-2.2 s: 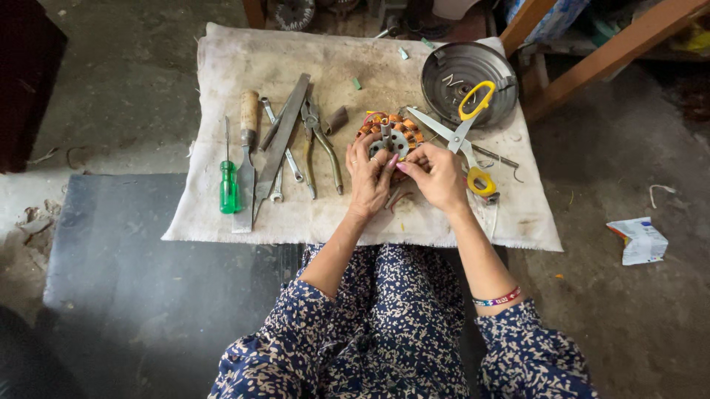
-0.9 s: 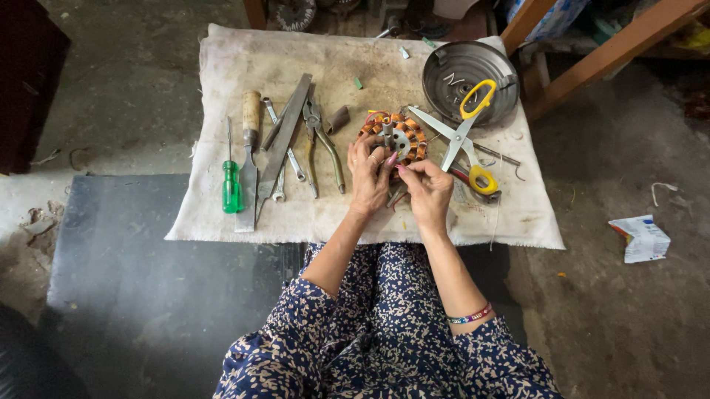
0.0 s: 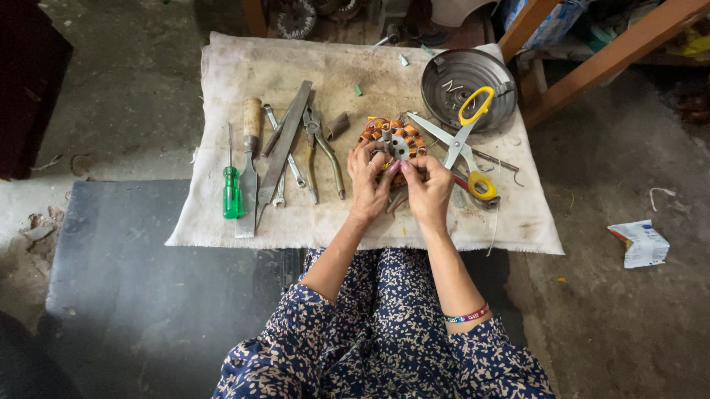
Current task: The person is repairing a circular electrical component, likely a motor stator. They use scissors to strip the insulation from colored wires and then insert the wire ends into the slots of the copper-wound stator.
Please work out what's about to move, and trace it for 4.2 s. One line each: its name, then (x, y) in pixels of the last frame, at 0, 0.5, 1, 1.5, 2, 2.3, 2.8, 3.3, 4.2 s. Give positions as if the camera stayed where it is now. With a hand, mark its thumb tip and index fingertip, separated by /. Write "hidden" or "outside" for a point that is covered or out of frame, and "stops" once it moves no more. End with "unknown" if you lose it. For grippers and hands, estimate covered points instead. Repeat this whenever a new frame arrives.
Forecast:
right hand: (405, 162)/(408, 164) (395, 174)/(399, 177) (391, 189)/(395, 190) (395, 187)/(395, 193) (405, 164)/(408, 148) (406, 158)/(412, 160) (388, 186)/(390, 177) (389, 172)/(400, 168) (401, 153)/(404, 156)

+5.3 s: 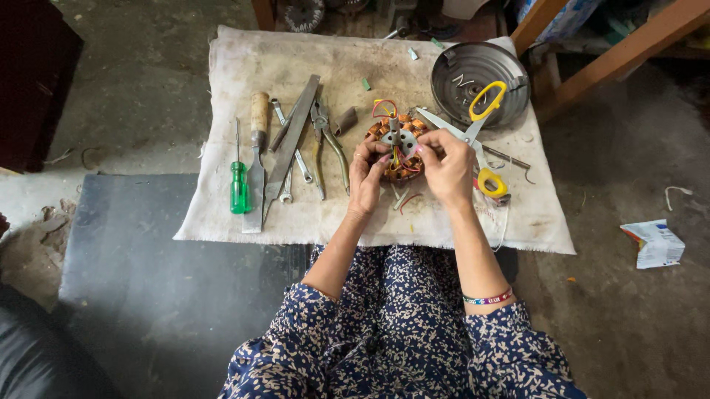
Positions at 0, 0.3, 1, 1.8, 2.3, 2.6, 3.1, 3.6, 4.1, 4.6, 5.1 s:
left hand: (386, 158)/(385, 153) (388, 163)/(388, 164) (368, 166)/(344, 144) (362, 153)/(342, 131) (343, 159)/(336, 136) (331, 156)/(329, 137) (330, 136)/(339, 114) (327, 124)/(337, 105) (360, 150)/(353, 142) (363, 142)/(362, 148) (370, 154)/(370, 153)
right hand: (421, 145)/(421, 140) (425, 127)/(424, 122) (439, 162)/(440, 150) (445, 172)/(435, 161) (444, 172)/(434, 153) (442, 172)/(432, 156) (441, 174)/(432, 171) (436, 177)/(428, 175) (440, 174)/(432, 170) stops

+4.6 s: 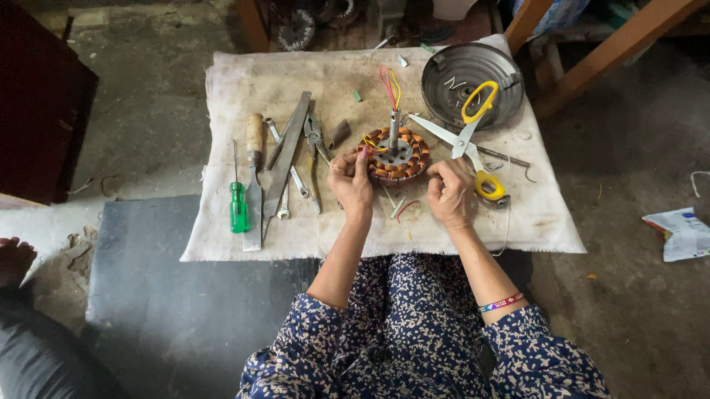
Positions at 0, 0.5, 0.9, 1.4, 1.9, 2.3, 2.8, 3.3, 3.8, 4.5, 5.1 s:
left hand: (363, 151)/(364, 157) (371, 162)/(370, 161) (373, 156)/(372, 157) (373, 153)/(371, 156) (371, 155)/(369, 157) (388, 159)/(386, 155) (381, 161)/(384, 155) (386, 161)/(383, 155) (382, 166)/(385, 158) (375, 173)/(379, 168) (371, 172)/(369, 167)
right hand: (440, 178)/(434, 173) (439, 177)/(433, 173) (421, 152)/(427, 137) (404, 138)/(408, 133) (406, 135)/(415, 129) (405, 129)/(413, 127) (406, 149)/(407, 142) (393, 154)/(396, 151) (407, 149)/(411, 152) (430, 173)/(434, 163) (433, 175)/(437, 166)

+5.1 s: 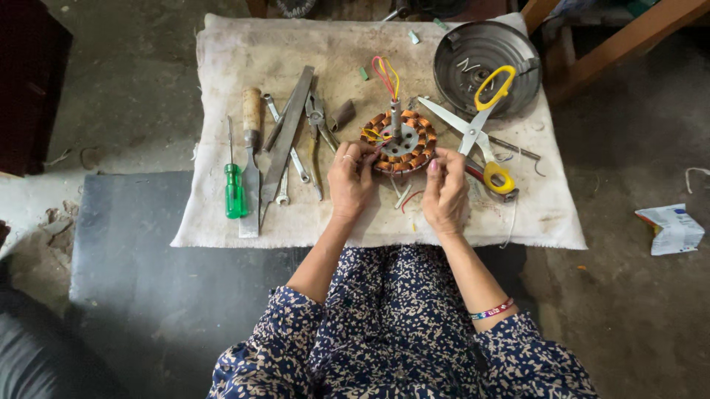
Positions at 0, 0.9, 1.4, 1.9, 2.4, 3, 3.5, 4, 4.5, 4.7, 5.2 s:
short white insulation sleeve: (396, 188) (411, 188) (455, 170) (420, 153) (404, 141) (408, 156) (418, 188) (414, 193) stops
left hand: (372, 156)/(370, 151) (369, 149)/(367, 146) (369, 148)/(366, 145) (378, 148)/(375, 145) (384, 150)/(382, 145) (388, 152)/(377, 135) (406, 187)/(404, 174) (412, 200)/(409, 194) (406, 201)/(393, 202) (411, 197)/(394, 201) (411, 196)/(403, 197)
right hand: (435, 161)/(439, 152) (413, 191)/(421, 188) (456, 180)/(458, 180) (423, 149)/(425, 144) (407, 132)/(413, 133) (411, 144)/(418, 143) (409, 183)/(414, 177) (410, 190)/(411, 190) (400, 188)/(402, 189) (407, 183)/(408, 183) (405, 191)/(414, 191)

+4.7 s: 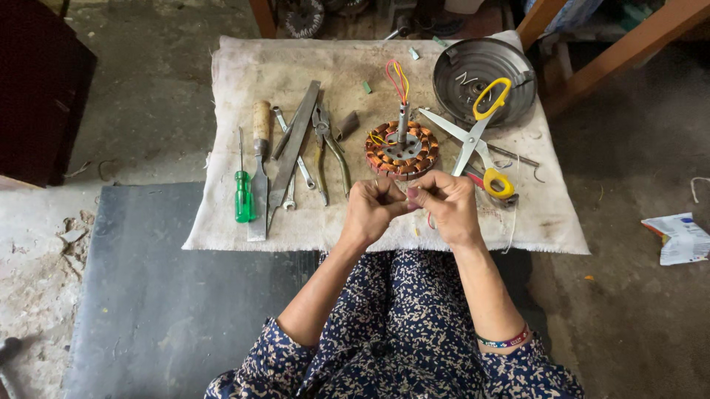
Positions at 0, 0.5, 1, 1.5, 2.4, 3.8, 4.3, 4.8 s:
short white insulation sleeve: (407, 196) (411, 197) (390, 176) (352, 142) (361, 138) (388, 145) stops
left hand: (414, 205)/(397, 209) (414, 204)/(407, 205) (390, 177)/(383, 181) (353, 139)/(354, 141) (361, 134)/(360, 138) (395, 151)/(394, 150) stops
right hand: (409, 191)/(411, 191) (408, 199)/(417, 199) (405, 175)/(406, 169) (371, 151)/(377, 147) (377, 149)/(379, 144) (398, 140)/(404, 141) (403, 147)/(399, 144) (399, 144)/(406, 143)

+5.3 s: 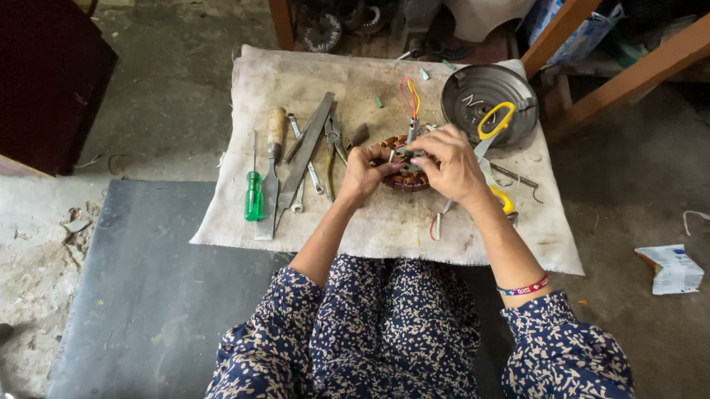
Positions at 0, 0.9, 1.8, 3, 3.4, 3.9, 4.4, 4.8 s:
short white insulation sleeve: (392, 156) (386, 157) (371, 158) (362, 151) stops
left hand: (400, 165)/(398, 164) (396, 162)/(395, 163) (383, 157)/(382, 158) (364, 147)/(363, 141) stops
right hand: (416, 159)/(413, 150) (399, 154)/(408, 155) (409, 151)/(417, 141) (385, 163)/(387, 156) stops

